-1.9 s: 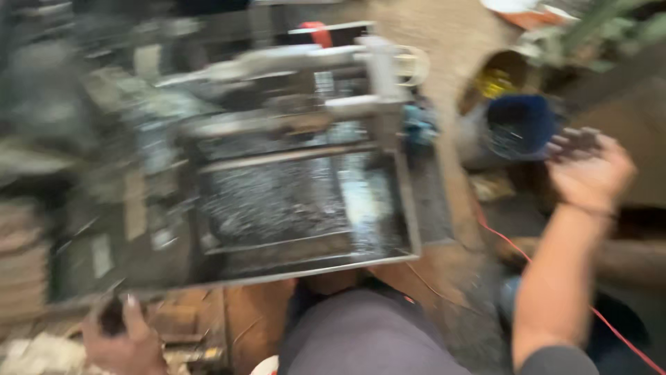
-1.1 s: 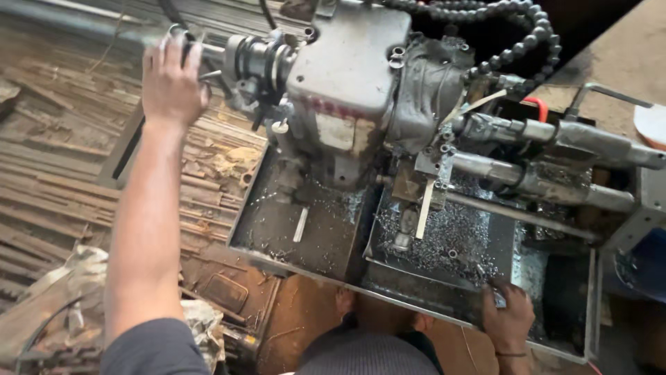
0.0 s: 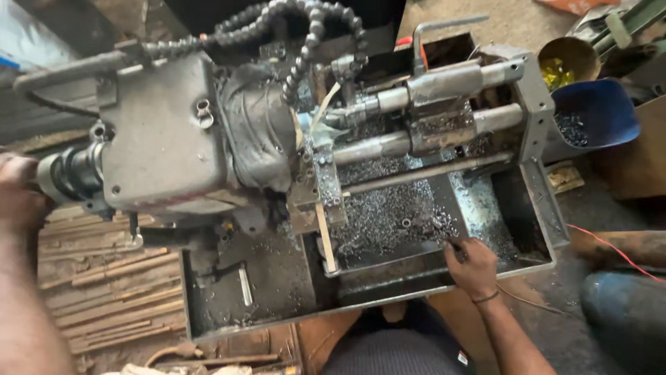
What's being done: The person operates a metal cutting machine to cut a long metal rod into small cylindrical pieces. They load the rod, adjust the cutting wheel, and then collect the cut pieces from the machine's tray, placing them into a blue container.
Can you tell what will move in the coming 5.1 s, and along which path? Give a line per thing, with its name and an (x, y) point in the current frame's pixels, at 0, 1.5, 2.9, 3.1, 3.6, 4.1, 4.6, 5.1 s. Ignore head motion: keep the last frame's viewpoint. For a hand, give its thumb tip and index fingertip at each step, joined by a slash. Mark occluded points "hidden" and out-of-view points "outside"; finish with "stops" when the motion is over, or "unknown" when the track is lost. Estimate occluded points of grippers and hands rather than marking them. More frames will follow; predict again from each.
left hand: (66, 174)/(57, 169) (42, 176)/(42, 163) (47, 177)/(40, 176) (50, 180)/(41, 176) (52, 176)/(42, 170) unknown
right hand: (446, 243)/(450, 240) (443, 243)/(448, 239) (385, 225)/(392, 218) (377, 224)/(383, 217) (401, 230)/(406, 223) (464, 230)/(466, 217) (435, 205)/(428, 194) (431, 204)/(424, 200)

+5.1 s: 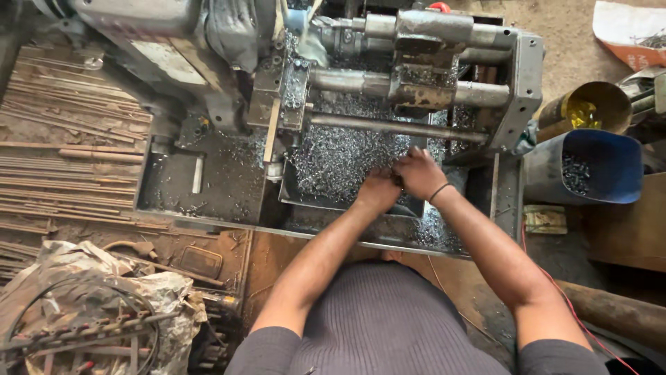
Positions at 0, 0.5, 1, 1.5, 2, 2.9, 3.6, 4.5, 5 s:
left hand: (393, 190)/(391, 187) (367, 194)/(360, 180) (367, 186)/(365, 184) (373, 180)/(372, 176) (366, 167)/(363, 168) (329, 171)/(329, 174) (344, 171)/(343, 171) (358, 189)/(358, 189) (350, 180)/(349, 185)
right hand: (399, 173)/(395, 167) (392, 174)/(397, 164) (378, 182)/(381, 176) (380, 186)/(388, 172) (385, 176)/(384, 163) (382, 174)/(390, 171) (376, 174)/(383, 164) (374, 165)/(377, 170) (359, 192)/(360, 181)

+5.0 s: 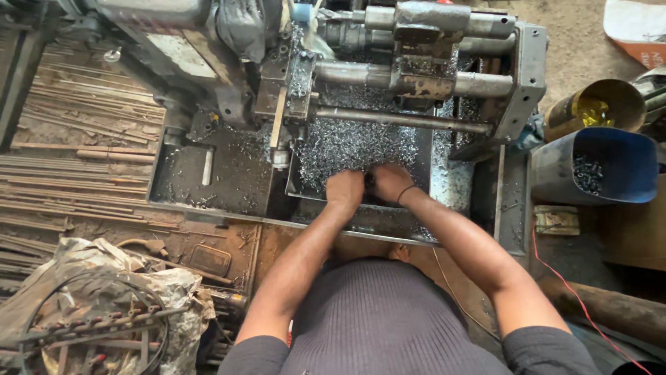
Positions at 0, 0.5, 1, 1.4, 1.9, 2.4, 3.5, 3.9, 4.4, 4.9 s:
handful of cut metal cylinders: hidden (393, 173) (386, 166) (393, 167) (401, 172) (409, 177) (411, 188) (420, 185) (414, 190) (500, 207)
left hand: (356, 175)/(355, 180) (364, 188)/(362, 183) (354, 183)/(353, 179) (359, 188)/(360, 179) (361, 177)/(362, 178) (366, 180)/(365, 180) (367, 174)/(364, 174) (372, 173)/(369, 177) (405, 169)/(412, 160) (388, 196)/(386, 185)
right hand: (365, 187)/(366, 175) (384, 187)/(379, 173) (369, 175)/(373, 166) (378, 180)/(380, 170) (379, 187)/(378, 178) (400, 164)/(385, 158) (408, 171)/(400, 170) (430, 168)/(413, 163) (435, 175)/(419, 172) (526, 194)/(507, 190)

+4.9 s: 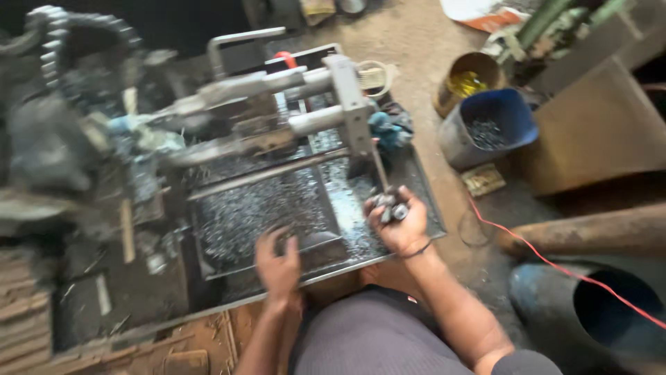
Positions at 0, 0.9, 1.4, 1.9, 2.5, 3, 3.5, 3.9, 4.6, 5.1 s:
thin metal hook rod: hidden hidden hidden (397, 189) (424, 152) (358, 206) (310, 226) (340, 211) (336, 215) (360, 204)
left hand: (292, 239)/(287, 230) (274, 253)/(269, 246) (275, 250)/(269, 245) (277, 248)/(271, 244) (371, 227)/(358, 204) (293, 251)/(287, 243) (212, 262)/(201, 254) (206, 269)/(197, 266) (237, 250)/(229, 247) (241, 238)/(238, 235)
right hand: (404, 187)/(388, 190) (396, 192)/(396, 185) (375, 182)/(375, 188) (386, 171)/(386, 174) (405, 161)/(414, 156) (394, 204)/(386, 180) (407, 232)/(371, 215) (453, 223)/(413, 204) (427, 222)/(390, 208) (474, 225)/(440, 207)

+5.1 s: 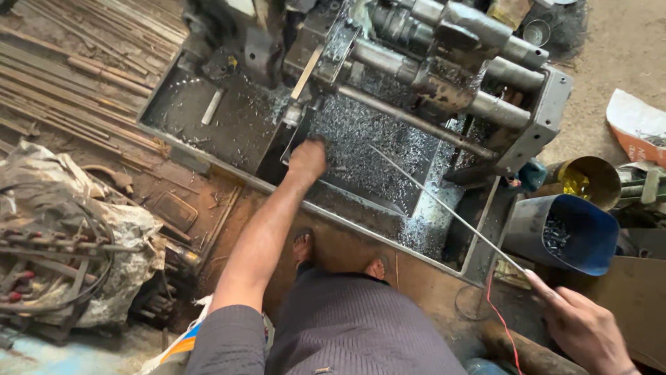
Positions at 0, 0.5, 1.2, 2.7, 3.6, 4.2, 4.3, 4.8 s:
thin metal hook rod: (447, 208) (432, 224) (438, 228) (440, 246) (427, 244) (428, 245) (432, 248) (463, 272)
pair of hollow metal cylinders: hidden hidden (355, 174) (355, 174) (355, 174) (386, 168) (394, 171) (446, 191)
left hand: (319, 154)/(318, 150) (320, 154)/(317, 150) (337, 168)/(328, 155) (314, 154)/(314, 152) (340, 159)/(342, 154) (339, 166)/(328, 157) stops
right hand: (538, 305)/(524, 267) (515, 301)/(496, 267) (480, 283)/(473, 261) (500, 339)/(494, 305) (493, 308)/(479, 291) (481, 331)/(466, 314) (480, 332)/(466, 315) (494, 365)/(482, 340)

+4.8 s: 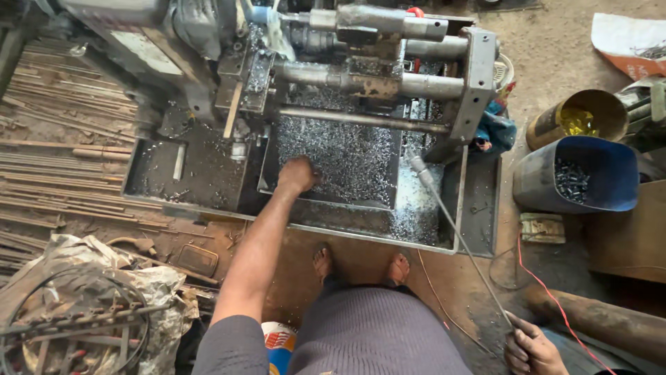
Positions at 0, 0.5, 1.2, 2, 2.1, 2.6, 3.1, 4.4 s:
thin metal hook rod: (464, 245) (633, 240) outside (621, 255) (620, 259) (640, 297) (632, 249) (412, 197)
small bunch of cut metal cylinders: hidden hidden hidden (329, 190) (339, 194) (649, 181) hidden hidden
pair of hollow metal cylinders: (423, 171) (654, 158) hidden hidden hidden hidden hidden hidden
left hand: (321, 177)/(306, 168) (312, 181)/(302, 174) (311, 185)/(293, 183) (328, 172)/(331, 170) (337, 176)/(342, 175) (641, 141)/(637, 162) (513, 215)/(512, 208) (297, 200)/(294, 196)
right hand: (517, 330)/(499, 308) (629, 365)/(621, 341) outside (602, 312)/(613, 306) (599, 317)/(610, 310) (604, 353)/(617, 347) (612, 373)/(616, 358) (506, 282)/(494, 256)

